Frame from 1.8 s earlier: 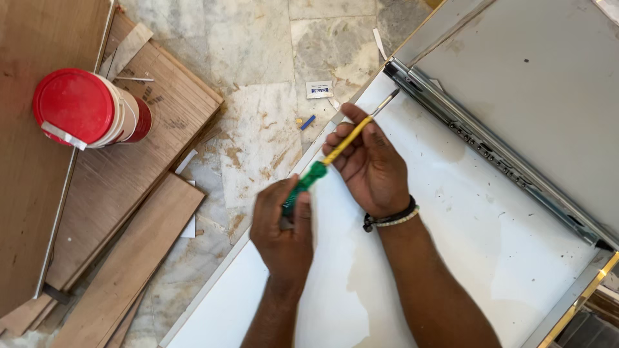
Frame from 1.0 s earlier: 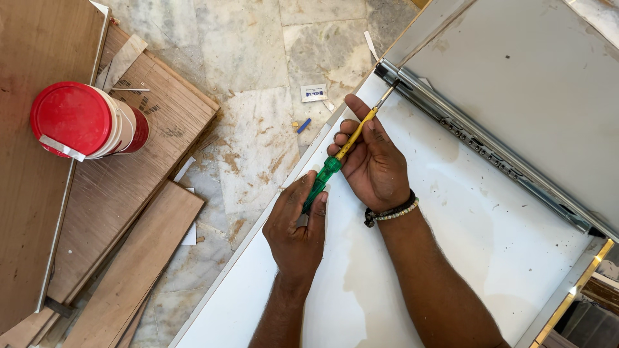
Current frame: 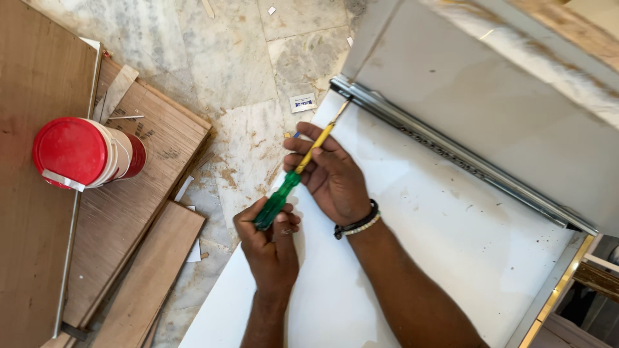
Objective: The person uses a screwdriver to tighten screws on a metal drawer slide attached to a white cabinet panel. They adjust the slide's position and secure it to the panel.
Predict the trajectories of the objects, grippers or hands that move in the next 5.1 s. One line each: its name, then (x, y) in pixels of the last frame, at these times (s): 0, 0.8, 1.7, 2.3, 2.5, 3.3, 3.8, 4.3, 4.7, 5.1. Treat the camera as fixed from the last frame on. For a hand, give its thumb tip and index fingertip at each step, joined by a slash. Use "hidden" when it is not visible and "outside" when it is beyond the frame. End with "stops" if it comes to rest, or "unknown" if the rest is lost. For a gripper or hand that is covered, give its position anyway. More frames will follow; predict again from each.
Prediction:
green and yellow screwdriver: (304, 163) (316, 167) (309, 167) (313, 165) (312, 167) (311, 165) (311, 167) (298, 186) (298, 204) (295, 202)
left hand: (281, 213)/(268, 200) (291, 215)/(279, 196) (300, 212)/(267, 196) (293, 212)/(294, 204) (303, 210)/(284, 195) (280, 207)/(286, 191) (283, 193)/(296, 235) (234, 208)/(212, 178) (489, 123)/(375, 93) (484, 106)/(394, 97)
right hand: (317, 148)/(301, 126) (321, 157)/(305, 136) (306, 173)/(298, 142) (307, 173)/(298, 151) (313, 172)/(300, 148) (316, 175)/(309, 153) (314, 186)/(302, 168) (292, 199)/(289, 194) (296, 239)/(284, 226) (293, 238)/(281, 226)

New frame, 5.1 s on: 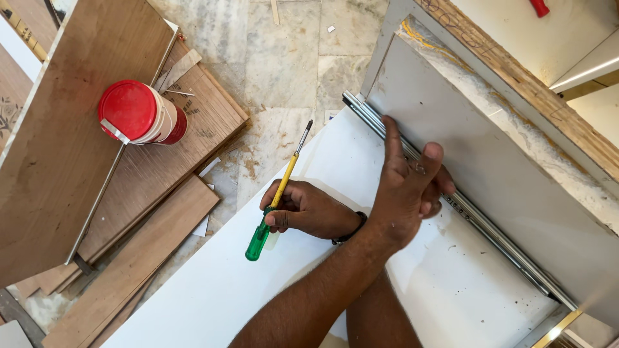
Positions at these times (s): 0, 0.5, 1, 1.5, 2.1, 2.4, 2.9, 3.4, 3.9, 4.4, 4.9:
small white laminate shim: (373, 122) (373, 122) (373, 122) (373, 122) (373, 122) (373, 122) (373, 122) (373, 122) (365, 104) (374, 100) (387, 105)
left hand: (433, 147)/(387, 126) (449, 157)/(386, 126) (433, 137)/(385, 120) (438, 143)/(379, 125) (421, 132)/(376, 115) (428, 136)/(378, 119) (425, 131)/(381, 116) (427, 153)/(369, 130) (433, 129)/(374, 116) (441, 146)/(380, 105) (400, 120)/(385, 102)

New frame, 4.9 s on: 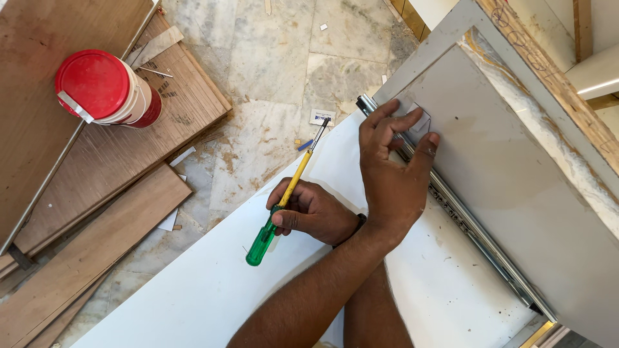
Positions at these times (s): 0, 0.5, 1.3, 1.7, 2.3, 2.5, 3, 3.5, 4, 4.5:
green and yellow screwdriver: (287, 193) (289, 191) (288, 206) (289, 195) (279, 204) (279, 204) (349, 220) (340, 193) (331, 239) (331, 239)
small white laminate shim: (418, 120) (421, 140) (236, 209) (243, 214) (253, 205) (253, 200) (249, 195) (241, 198) (239, 190) (231, 187)
left hand: (432, 137)/(418, 117) (439, 133)/(425, 124) (237, 203)/(229, 194) (260, 212)/(254, 202) (269, 203)/(265, 198) (268, 201)/(264, 196) (267, 192)/(262, 190) (260, 195)/(256, 192) (249, 188)/(247, 175) (233, 184)/(237, 176)
right hand: (277, 217)/(273, 210) (275, 210)/(273, 203) (284, 228)/(294, 228) (310, 198)/(313, 223) (307, 174)/(351, 142) (304, 171)/(346, 134) (371, 222)/(369, 229) (353, 192)/(361, 199) (348, 106)/(350, 81) (260, 104)/(260, 102)

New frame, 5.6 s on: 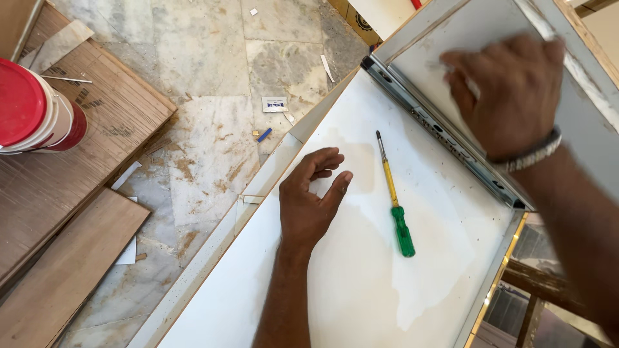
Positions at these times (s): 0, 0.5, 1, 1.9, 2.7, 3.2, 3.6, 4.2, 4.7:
white laminate strip: hidden (400, 63) (398, 66) (397, 67) (389, 68) (392, 64) (417, 48) (422, 51) (418, 58)
left hand: (350, 173)/(335, 149) (341, 162)/(327, 140) (344, 158)/(331, 138) (352, 165)/(338, 147) (349, 161)/(336, 144) (351, 162)/(337, 143) (360, 154)/(347, 137) (363, 158)/(351, 138) (365, 157)/(351, 138)
right hand: (450, 76)/(452, 74) (419, 69)/(418, 63) (418, 65)/(415, 67) (430, 66)/(418, 63) (410, 69)/(403, 62) (418, 71)/(409, 63) (417, 74)/(412, 68) (430, 74)/(429, 62) (432, 73)/(423, 57)

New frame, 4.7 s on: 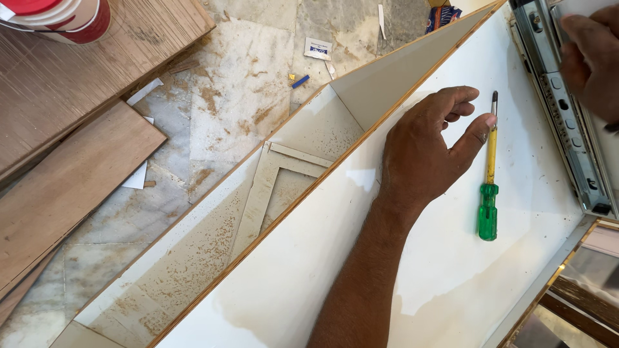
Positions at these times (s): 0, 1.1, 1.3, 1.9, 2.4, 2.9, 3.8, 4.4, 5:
green and yellow screwdriver: (491, 166) (518, 151) (528, 141) (510, 138) (474, 168) (469, 192) stops
small white laminate shim: hidden hidden hidden hidden hidden (556, 103) (402, 203) stops
white laminate strip: (559, 19) hidden hidden hidden outside (577, 94) (598, 43) (577, 49) (567, 40)
left hand: (492, 119)/(471, 95) outside (496, 21)/(511, 16) (497, 28)/(503, 19) outside (561, 100)/(558, 80) (554, 97)/(549, 67) (560, 93)/(548, 68) (557, 94)/(545, 72)
right hand: (566, 43)/(567, 20) (499, 167)/(493, 158) (515, 161)/(505, 147) (508, 158)/(497, 148) (480, 192)/(475, 174) (565, 141)/(579, 122) (598, 41)/(618, 41) (599, 55)/(600, 32) (591, 63)/(589, 43)

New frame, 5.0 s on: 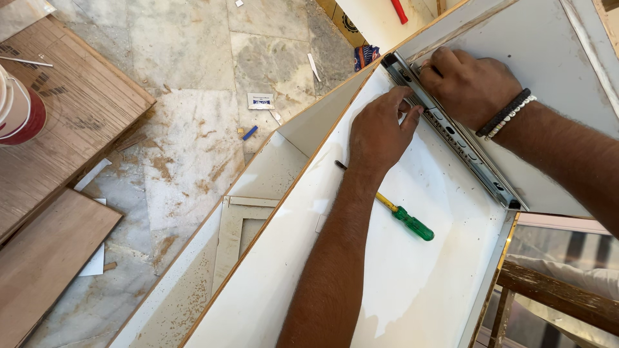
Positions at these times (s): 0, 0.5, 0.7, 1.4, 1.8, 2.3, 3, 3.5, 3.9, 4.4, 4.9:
green and yellow screwdriver: (384, 201) (384, 201) (384, 201) (384, 201) (384, 201) (384, 201) (380, 222) (367, 150) (395, 113) (411, 151) (409, 134)
left hand: (419, 110)/(408, 95) (420, 110)/(408, 95) (420, 109)/(408, 94) (421, 108)/(409, 94) (420, 110)/(410, 96) (420, 110)/(410, 97) (394, 99)/(393, 93) (382, 116)/(378, 111) (415, 96)/(400, 99) (389, 64)/(382, 75) (386, 59)/(386, 71)
right hand: (437, 83)/(430, 70) (436, 85)/(427, 71) (440, 87)/(430, 71) (440, 76)/(428, 69) (442, 76)/(427, 67) (444, 78)/(424, 68) (381, 235)/(389, 219) (366, 161)/(364, 161) (391, 132)/(386, 131) (417, 169)/(411, 145) (414, 154)/(400, 124)

